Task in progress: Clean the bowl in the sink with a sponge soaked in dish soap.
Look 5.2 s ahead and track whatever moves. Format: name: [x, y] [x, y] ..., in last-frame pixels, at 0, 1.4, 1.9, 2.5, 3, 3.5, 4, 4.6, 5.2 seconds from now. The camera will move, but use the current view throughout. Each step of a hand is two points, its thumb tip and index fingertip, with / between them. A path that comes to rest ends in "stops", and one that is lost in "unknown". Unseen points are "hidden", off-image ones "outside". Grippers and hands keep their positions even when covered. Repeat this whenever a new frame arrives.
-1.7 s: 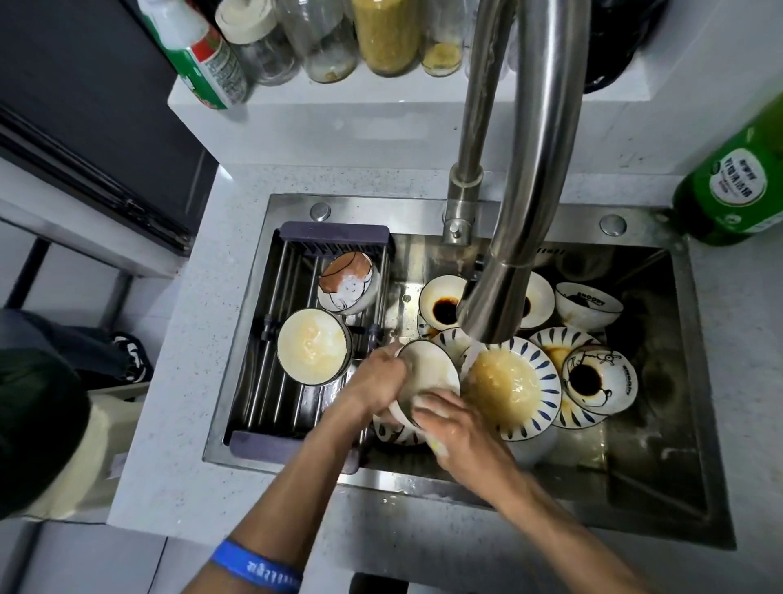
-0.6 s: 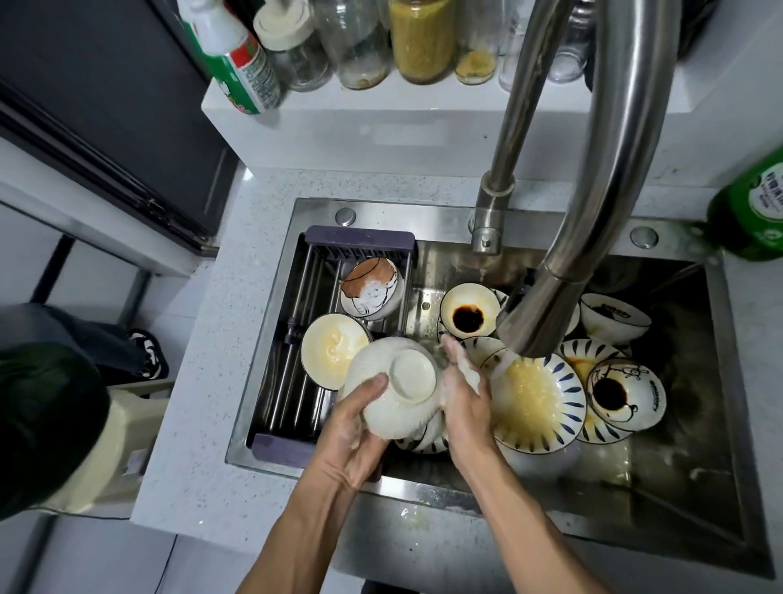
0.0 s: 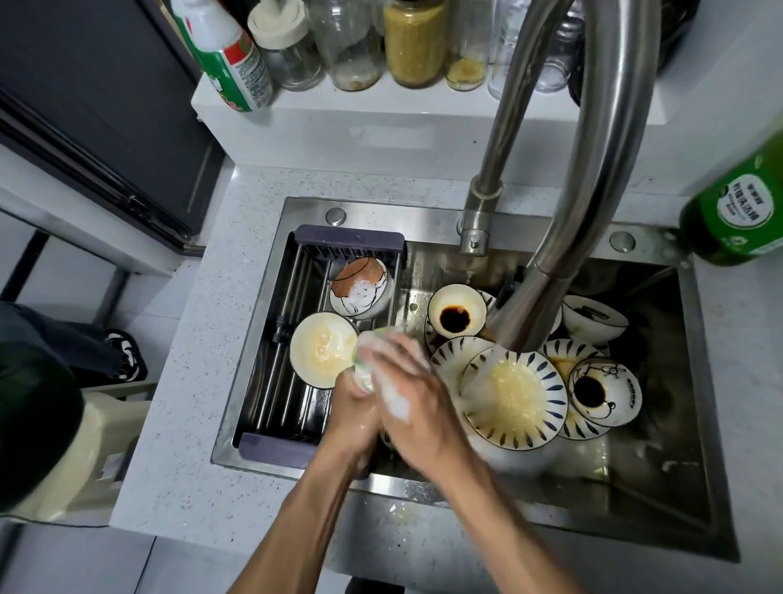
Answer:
yellow sponge: [369, 365] [416, 441] [466, 435] [494, 448] [503, 450] [452, 420] [438, 408] [443, 430] [433, 429]
white bowl with dark rim: [377, 355] [356, 271] [354, 282] stops
white bowl with dark rim: [456, 311] [456, 311] [456, 311] [458, 297] [451, 363] [437, 377] [444, 361] [448, 367] [439, 374]
left hand: [407, 396]/[406, 395] [335, 287]/[331, 283] [438, 329]/[436, 327] [444, 309]/[433, 299] [438, 391]/[424, 343] [416, 399]/[413, 360] [421, 352]/[420, 336] [434, 364]/[432, 345] [415, 366]/[421, 342]
right hand: [383, 371]/[361, 342] [415, 436]/[415, 432] [462, 430]/[464, 423] [493, 440]/[501, 427] [504, 444]/[507, 429] [443, 443]/[444, 416] [432, 410]/[411, 387] [442, 445]/[419, 411] [429, 429]/[409, 403]

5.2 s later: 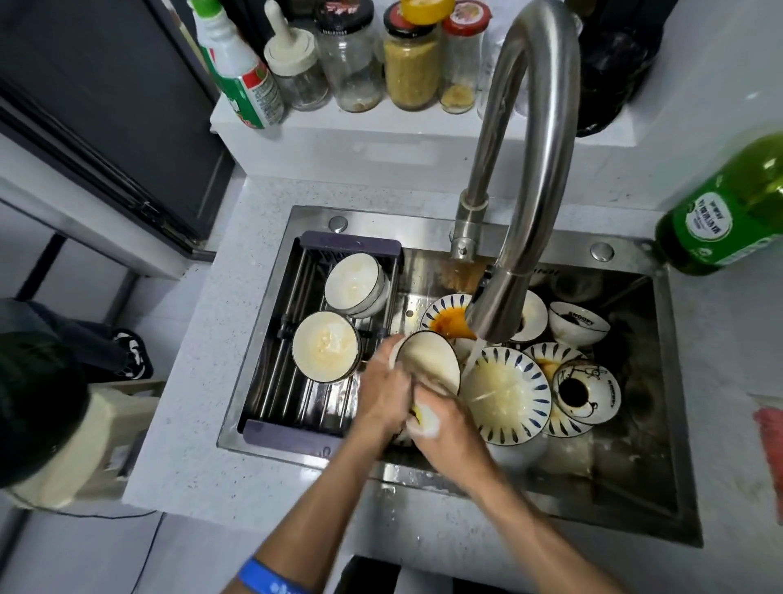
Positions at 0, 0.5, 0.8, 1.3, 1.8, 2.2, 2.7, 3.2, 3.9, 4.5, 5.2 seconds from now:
yellow sponge: [421, 415] [418, 415] [418, 421] [412, 417] [425, 406] [398, 339] [399, 321] [394, 322] [437, 376] [382, 382] [509, 399]
white bowl with dark rim: [427, 364] [424, 365] [416, 385] [408, 378] [386, 377] [376, 369] [402, 360] [394, 357] [391, 369] [320, 333] [320, 344]
left hand: [406, 357]/[413, 336] [406, 361]/[410, 343] [408, 365]/[418, 349] [392, 365]/[400, 359] [368, 347]/[382, 352] [401, 387]/[395, 360] [417, 400]/[417, 382] [408, 396]/[413, 382] [380, 385]/[365, 347] [304, 367]/[290, 341] [413, 395]/[421, 388]
right hand: [418, 415]/[400, 391] [411, 425]/[394, 393] [410, 431]/[388, 404] [415, 426]/[393, 405] [408, 347]/[402, 355] [391, 338]/[376, 311] [394, 334]/[389, 316] [382, 330]/[379, 311] [394, 397]/[409, 367] [371, 387]/[385, 366] [507, 368]/[514, 368]

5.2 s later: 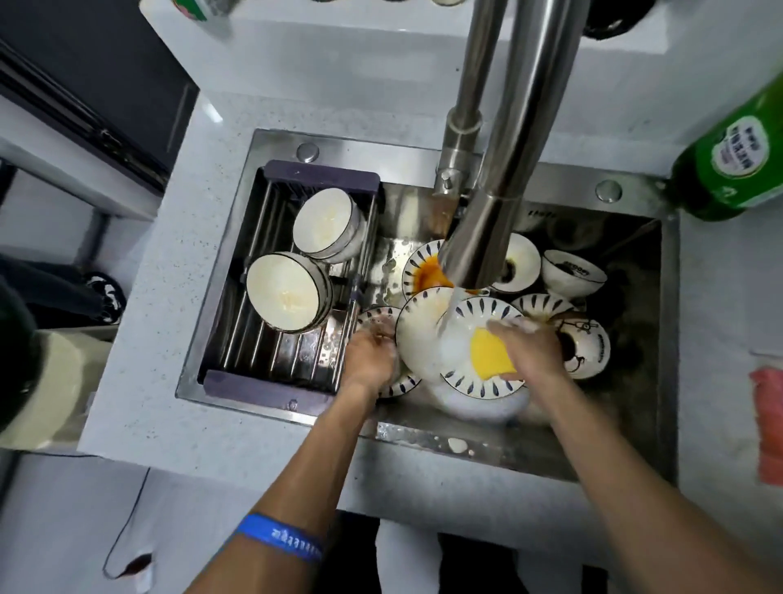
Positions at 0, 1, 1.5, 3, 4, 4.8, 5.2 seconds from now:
yellow sponge: [492, 353] [492, 404] [421, 420] [416, 319] [400, 330] [381, 361] [406, 339]
white cartoon-print bowl: [382, 343] [434, 364] [418, 349] [410, 305] [402, 307] [390, 321] [370, 324]
left hand: [389, 346]/[398, 339] [438, 390]/[432, 364] [390, 369]/[406, 362] [386, 304]/[390, 288] [375, 309]/[386, 288] [352, 314]/[368, 298] [334, 290]/[374, 314]
right hand: [492, 320]/[499, 320] [492, 372]/[497, 374] [413, 378]/[414, 378] [400, 370]/[384, 341] [394, 386]/[380, 356] [378, 384]/[365, 357] [354, 346]/[370, 324]

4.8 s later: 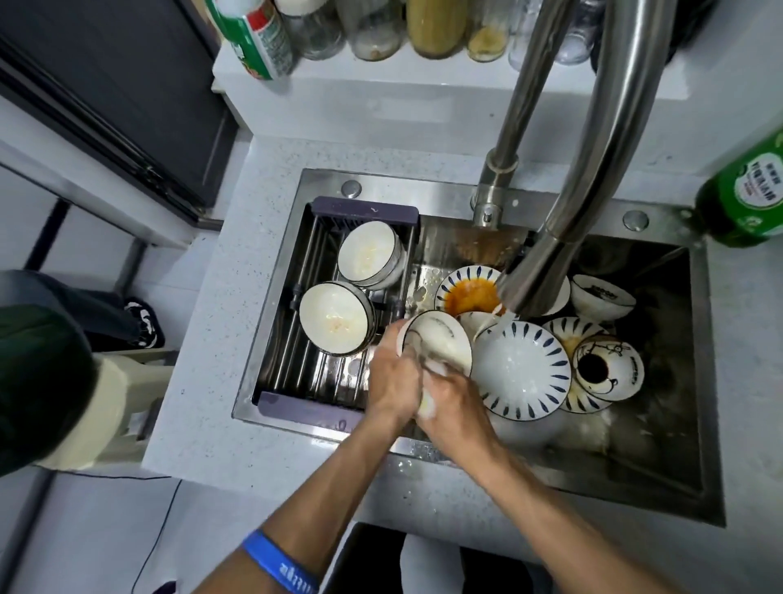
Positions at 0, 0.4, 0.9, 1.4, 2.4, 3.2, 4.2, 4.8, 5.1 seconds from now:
yellow sponge: [428, 382] [458, 361] [446, 315] [411, 296] [433, 315] [416, 372] [545, 323] [545, 337] [504, 404]
white cartoon-print bowl: [436, 344] [419, 347] [411, 354] [416, 344] [406, 334] [359, 229] [360, 251] stops
bowl with blue-striped outside: [559, 296] [559, 296] [559, 296] [559, 296] [559, 296] [559, 296] [545, 284] [523, 320] [464, 365]
left hand: [402, 339]/[416, 323] [387, 317]/[420, 338] [417, 360]/[418, 342] [437, 373]/[426, 353] [372, 330]/[382, 291] [333, 238]/[324, 232] [455, 357]/[463, 352] [477, 352]/[472, 337] [447, 377]/[429, 342]
right hand: [425, 405]/[414, 378] [409, 368]/[424, 347] [447, 311]/[446, 302] [413, 308]/[409, 298] [411, 326]/[432, 300] [408, 364]/[408, 355] [542, 306]/[560, 313] [532, 322]/[545, 326] [481, 376]/[497, 383]

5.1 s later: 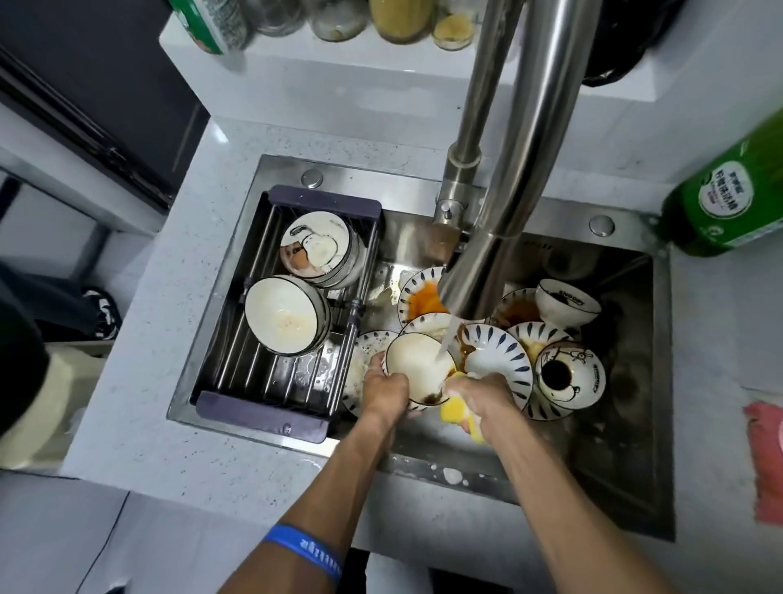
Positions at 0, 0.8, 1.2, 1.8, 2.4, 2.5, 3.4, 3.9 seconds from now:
yellow sponge: [460, 410] [378, 385] [378, 352] [368, 385] [361, 401] [357, 392] [360, 384] [405, 328]
bowl with blue-striped outside: [418, 369] [389, 355] [375, 329] [376, 335] [365, 354] [361, 343] [357, 335] [326, 351]
left hand: [402, 380]/[387, 342] [364, 354]/[360, 323] [358, 314]/[353, 301] [353, 324]/[359, 303] [352, 343]/[366, 317] [348, 342]/[363, 314] [317, 312]/[364, 322] [314, 350]/[341, 319]
right hand: [438, 380]/[455, 388] [389, 388]/[373, 389] [369, 362]/[359, 355] [375, 399]/[351, 376] [373, 409]/[334, 387] [373, 413]/[335, 382] [339, 388]/[331, 356] [367, 308]/[365, 309]

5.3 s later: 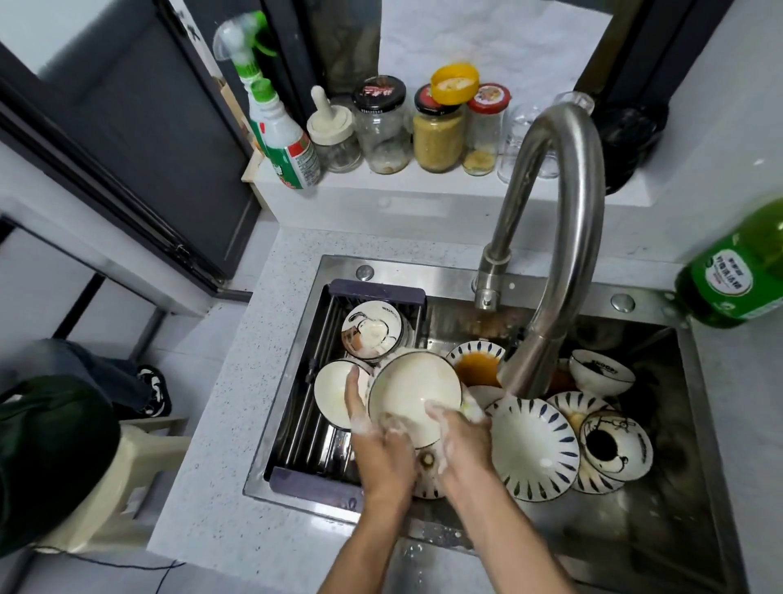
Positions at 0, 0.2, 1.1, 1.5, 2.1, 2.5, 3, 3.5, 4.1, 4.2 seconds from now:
yellow sponge: [462, 414] [470, 399] [413, 424] [570, 471] [604, 483] [634, 491] [505, 499] [457, 461] [453, 466] [449, 464]
bowl with blue-striped outside: [415, 396] [419, 395] [371, 323] [369, 320] [344, 326] stops
white cartoon-print bowl: [615, 446] [615, 446] [615, 446] [615, 446] [615, 446] [624, 430] [469, 436] [453, 417] stops
left hand: [399, 422]/[369, 353] [379, 401]/[393, 350] [342, 339]/[339, 321] [365, 332]/[358, 326] [483, 441]/[491, 430] [501, 446]/[501, 434] [448, 450]/[452, 402] [428, 436]/[435, 392] [441, 416]/[449, 420] [436, 413]/[445, 411]
right hand: [433, 400]/[451, 373] [442, 383]/[468, 363] [427, 434]/[424, 416] [589, 475]/[580, 457] [613, 456]/[624, 473] [621, 447]/[625, 462] [495, 455]/[499, 472] [452, 467]/[438, 460] [445, 474]/[430, 445] [449, 473]/[435, 450]

